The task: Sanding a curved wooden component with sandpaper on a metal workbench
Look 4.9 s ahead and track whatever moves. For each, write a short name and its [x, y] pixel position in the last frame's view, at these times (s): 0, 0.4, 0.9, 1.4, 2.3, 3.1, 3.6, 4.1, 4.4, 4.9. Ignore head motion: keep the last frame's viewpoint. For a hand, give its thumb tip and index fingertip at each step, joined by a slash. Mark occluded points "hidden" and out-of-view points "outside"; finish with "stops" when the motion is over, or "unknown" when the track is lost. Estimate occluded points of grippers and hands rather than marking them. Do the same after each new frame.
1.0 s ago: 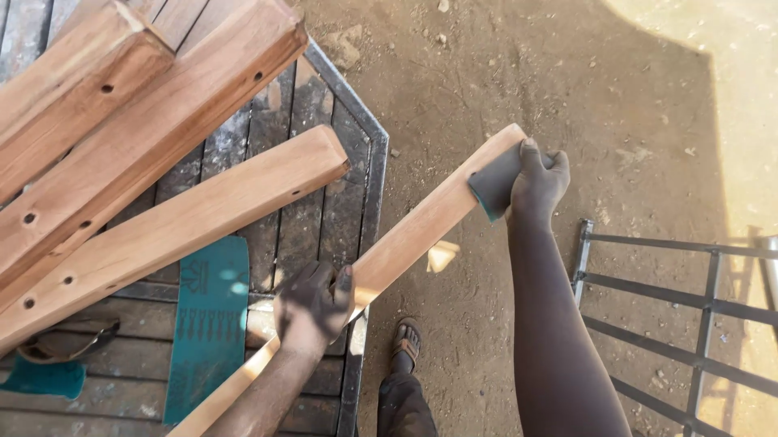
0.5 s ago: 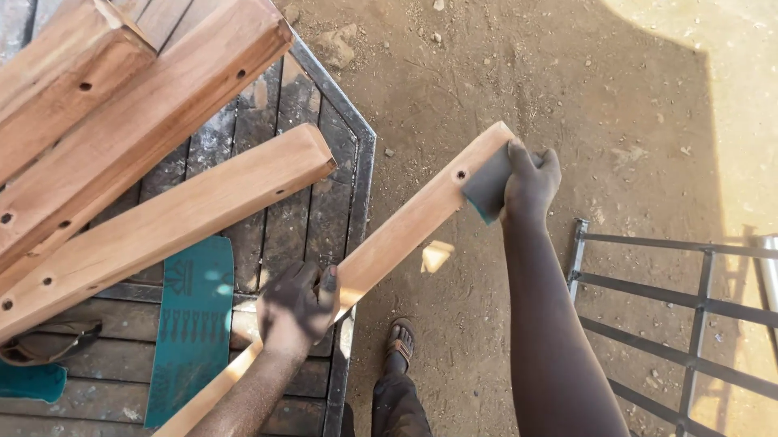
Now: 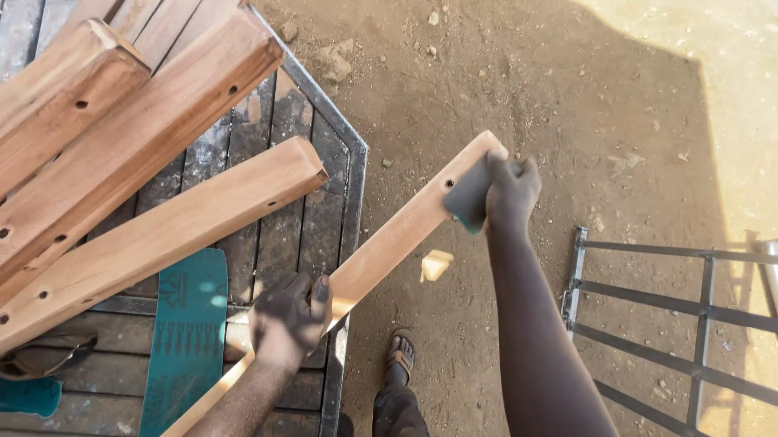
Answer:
long curved wooden component: [346, 286] [347, 289] [353, 286] [350, 281] [349, 286] [343, 294] [225, 393] outside outside outside
folded grey and teal sandpaper piece: [469, 197] [461, 202] [476, 195] [477, 191] [469, 212] [430, 276] [389, 368] [378, 394] [385, 408] [369, 418]
left hand: [326, 273]/[318, 283] [327, 277]/[317, 287] [324, 281]/[315, 296] [326, 279]/[317, 293] [326, 276]/[320, 286] [330, 273]/[312, 293] [334, 276]/[311, 279] [320, 307]/[304, 278] [361, 302]/[324, 259] outside
right hand: [490, 153]/[507, 175] [494, 155]/[501, 174] [501, 160]/[514, 188] [507, 165]/[515, 185] [503, 169]/[515, 194] [444, 241]/[458, 246] [386, 351]/[390, 341] [371, 368]/[380, 363] [374, 381]/[384, 374] [363, 405]/[371, 397]

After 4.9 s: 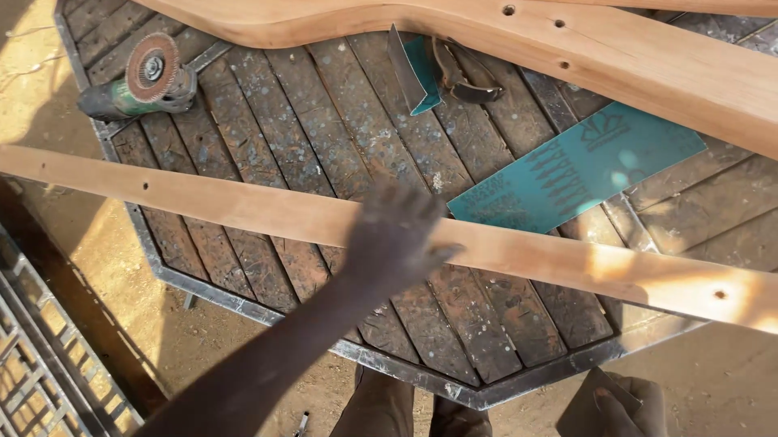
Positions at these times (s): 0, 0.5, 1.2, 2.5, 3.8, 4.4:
long curved wooden component: [340, 223] [341, 217] [322, 215] [334, 218] [315, 215] [319, 210]
folded grey and teal sandpaper piece: [591, 405] [429, 258] [409, 267] [417, 285] [467, 262] [456, 244]
left hand: [462, 243]/[441, 196] [279, 193]/[265, 193] [253, 174]/[245, 185] [262, 178]/[244, 185] stops
right hand: [603, 393]/[610, 395] [421, 273]/[436, 248] [402, 272]/[410, 240] [407, 301]/[402, 256] [418, 258]/[416, 227] [440, 256]/[435, 224]

